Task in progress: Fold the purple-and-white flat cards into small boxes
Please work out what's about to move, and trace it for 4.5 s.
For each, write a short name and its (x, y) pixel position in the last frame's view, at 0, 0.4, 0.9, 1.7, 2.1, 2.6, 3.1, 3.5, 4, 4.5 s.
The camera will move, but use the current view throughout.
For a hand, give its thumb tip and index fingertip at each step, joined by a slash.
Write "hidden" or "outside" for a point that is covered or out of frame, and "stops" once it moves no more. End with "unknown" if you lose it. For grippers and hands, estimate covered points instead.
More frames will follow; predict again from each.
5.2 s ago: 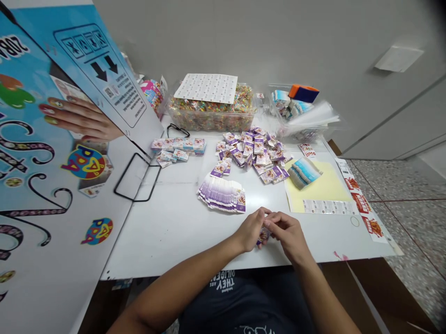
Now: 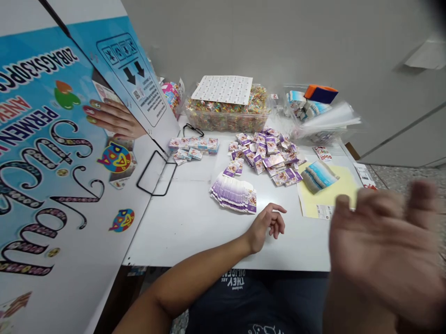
purple-and-white card box: (252, 201) (252, 202) (281, 200) (277, 239) (276, 240) (269, 237) (284, 220) (286, 216) (286, 220) (283, 219)
left hand: (267, 210)/(285, 215) (282, 259)/(282, 246) (270, 205)/(278, 215) (292, 235)/(289, 235) (290, 221)/(286, 235) (275, 220)/(281, 229) (294, 225)/(294, 217) (291, 221)/(291, 206) (291, 225)/(294, 210) (288, 221)/(291, 210)

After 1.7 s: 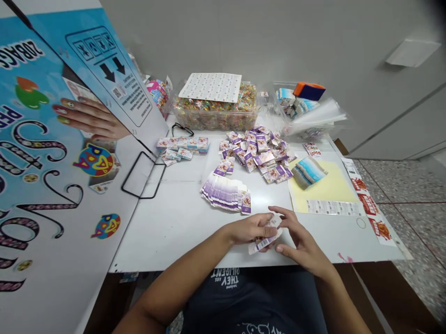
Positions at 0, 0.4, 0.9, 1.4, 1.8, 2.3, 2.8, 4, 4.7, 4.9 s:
purple-and-white card box: (266, 236) (266, 237) (259, 234) (274, 217) (275, 213) (276, 217) (273, 216) hidden hidden hidden
purple-and-white card box: (246, 202) (246, 202) (246, 202) (246, 202) (246, 202) (246, 202) (246, 202) (246, 198) (263, 208) (268, 214)
left hand: (280, 231)/(279, 231) (279, 217)/(276, 231) (266, 217)/(271, 226) (284, 221)/(284, 213) (281, 217)/(281, 203) (281, 221)/(284, 206) (278, 218)/(281, 206) (277, 232)/(272, 236) (262, 194)/(270, 200) (273, 208)/(273, 214)
right hand: (273, 245)/(269, 228) (272, 229)/(266, 223) (266, 229)/(263, 231) (286, 210)/(286, 203) (282, 216)/(291, 197) (289, 206)/(286, 199) (284, 216)/(281, 202) (251, 206)/(246, 192) (268, 229)/(263, 221) (275, 234)/(280, 215)

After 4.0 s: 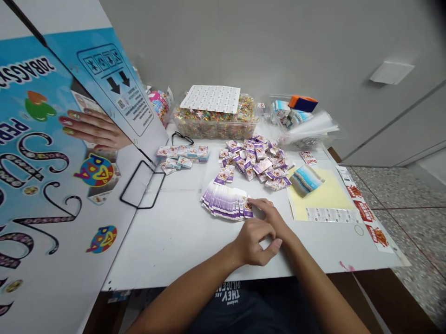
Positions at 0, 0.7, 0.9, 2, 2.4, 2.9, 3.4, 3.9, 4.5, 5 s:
purple-and-white card box: (248, 207) (265, 217) (271, 223) (279, 244) (276, 245) (285, 239) (267, 241) (275, 231) stops
left hand: (280, 242)/(275, 246) (264, 203)/(271, 208) (275, 216)/(275, 223) (281, 266)/(274, 253) (281, 250)/(279, 259) (282, 227)/(282, 236) (270, 221)/(272, 228) (283, 225)/(284, 227) stops
right hand: (252, 215)/(247, 201) (270, 238)/(266, 231) (278, 243)/(282, 224) (282, 256)/(278, 246) (282, 253)/(276, 249) (282, 234)/(278, 238) (271, 237)/(268, 226) (283, 224)/(286, 220) (288, 223)/(284, 222) (288, 221)/(285, 222)

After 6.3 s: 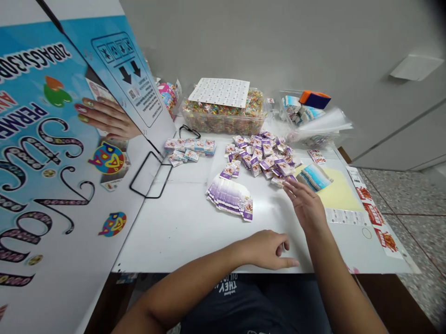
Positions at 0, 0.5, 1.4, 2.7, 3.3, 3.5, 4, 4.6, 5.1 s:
purple-and-white card box: (248, 209) (245, 204) (285, 236) (269, 237) (271, 232) (270, 234) (269, 235) hidden hidden
left hand: (300, 266)/(288, 252) (302, 294)/(283, 285) (286, 229)/(294, 229) (273, 220)/(276, 229) (270, 204)/(281, 217) (270, 205)/(282, 218) (268, 205)/(281, 217) (284, 232)/(284, 222) (291, 270)/(288, 258)
right hand: (292, 187)/(290, 183) (249, 216)/(246, 209) (304, 248)/(299, 234) (273, 230)/(268, 228) (276, 218)/(275, 217) (277, 219)/(277, 223) (276, 227)/(272, 224) (284, 184)/(281, 185) (244, 216)/(242, 190)

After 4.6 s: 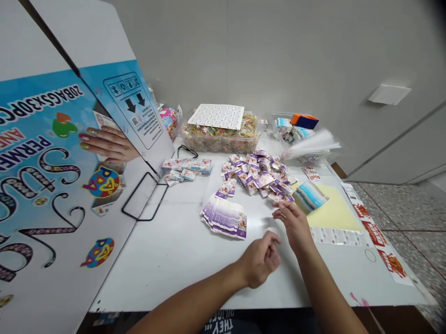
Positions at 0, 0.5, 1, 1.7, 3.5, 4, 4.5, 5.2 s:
purple-and-white card box: (242, 226) (241, 226) (245, 218) (268, 257) (272, 244) (266, 259) (269, 258) (270, 257)
left hand: (281, 258)/(282, 246) (291, 305)/(288, 289) (288, 271)/(281, 274) (277, 242)/(278, 251) (278, 236)/(272, 243) (272, 234)/(267, 243) (274, 236)/(271, 248) (273, 233)/(276, 238)
right hand: (279, 204)/(276, 204) (240, 240)/(238, 211) (251, 226)/(251, 212) (271, 267)/(275, 238) unknown

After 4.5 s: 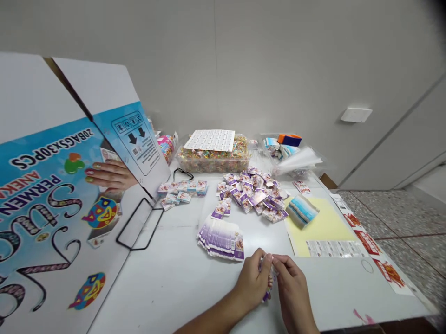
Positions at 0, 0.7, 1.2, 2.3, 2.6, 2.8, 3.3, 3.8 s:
purple-and-white card box: (268, 278) (268, 277) (277, 266) hidden hidden hidden hidden hidden
purple-and-white card box: (238, 246) (238, 246) (238, 246) (238, 246) (238, 244) (239, 247) (272, 271) (265, 295)
left hand: (271, 253)/(269, 267) (270, 250)/(274, 256) (291, 288)/(280, 254) (297, 328)/(287, 315) outside/(287, 323) outside/(287, 322) (266, 248)/(279, 266) (271, 269)/(276, 296)
right hand: (273, 258)/(270, 261) (273, 271)/(268, 253) (285, 259)/(286, 247) (247, 255)/(245, 233) (239, 261)/(235, 229) (241, 259)/(237, 228) (274, 287)/(274, 243) (280, 285)/(273, 263)

